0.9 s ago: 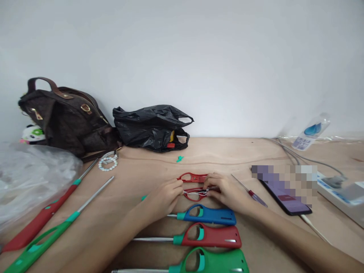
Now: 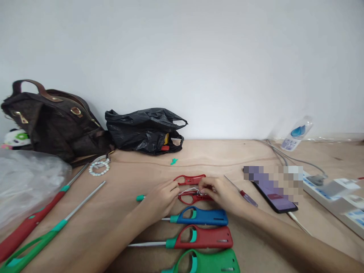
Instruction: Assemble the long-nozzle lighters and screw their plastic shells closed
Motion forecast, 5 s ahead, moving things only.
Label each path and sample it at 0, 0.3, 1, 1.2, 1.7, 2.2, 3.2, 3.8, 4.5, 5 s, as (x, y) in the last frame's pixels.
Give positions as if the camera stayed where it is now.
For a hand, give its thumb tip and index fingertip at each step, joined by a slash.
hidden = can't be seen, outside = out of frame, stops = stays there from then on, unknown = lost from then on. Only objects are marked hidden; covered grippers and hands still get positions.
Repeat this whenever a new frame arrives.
open red lighter body with metal nozzle: (186, 194) (188, 195) (194, 194) (194, 194) (190, 195) stops
left hand: (177, 195)/(179, 199) (185, 192)/(186, 192) (188, 206)/(192, 201) (186, 205)/(193, 200) (185, 204)/(192, 197) (181, 203)/(188, 193) (183, 206)/(191, 197) (183, 203)/(187, 195) (171, 193)/(176, 196) (173, 195)/(176, 199)
right hand: (203, 190)/(202, 195) (203, 195)/(201, 196) (204, 196)/(202, 198) (204, 196)/(202, 198) (204, 196)/(202, 199) (203, 197)/(203, 199) (201, 198)/(196, 198) (199, 199)/(195, 198) (204, 198)/(201, 196) (203, 197)/(203, 199)

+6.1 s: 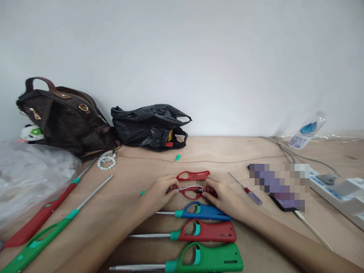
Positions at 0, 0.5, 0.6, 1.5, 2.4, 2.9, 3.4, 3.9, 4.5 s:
small teal plastic trigger: (178, 157) (178, 157) (178, 157) (178, 157) (178, 157) (178, 160) (190, 188) stops
left hand: (177, 191)/(178, 193) (177, 189)/(180, 191) (176, 189)/(180, 191) (176, 189)/(178, 194) (177, 171)/(178, 174) (179, 163)/(182, 160) (188, 193)/(192, 196) (192, 190)/(192, 191) (186, 186)/(191, 188)

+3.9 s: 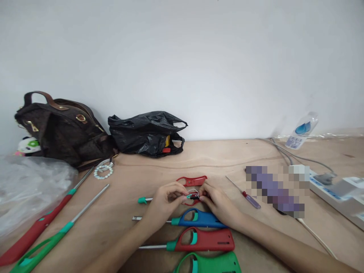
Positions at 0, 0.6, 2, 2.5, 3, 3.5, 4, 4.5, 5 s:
left hand: (188, 197)/(189, 198) (183, 193)/(188, 194) (193, 195)/(193, 195) (193, 195)/(193, 195) (191, 195)/(193, 196) (191, 194)/(193, 196) (191, 195)/(193, 196) (183, 194)/(194, 194) (184, 206)/(195, 202)

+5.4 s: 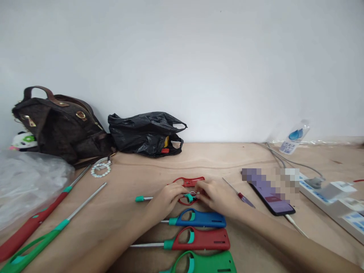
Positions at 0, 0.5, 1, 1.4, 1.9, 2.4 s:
left hand: (181, 195)/(191, 195) (181, 193)/(186, 197) (171, 199)/(176, 205) (169, 200)/(174, 205) (172, 200)/(174, 201) (171, 200)/(176, 206)
right hand: (199, 194)/(199, 196) (197, 197)/(192, 198) stops

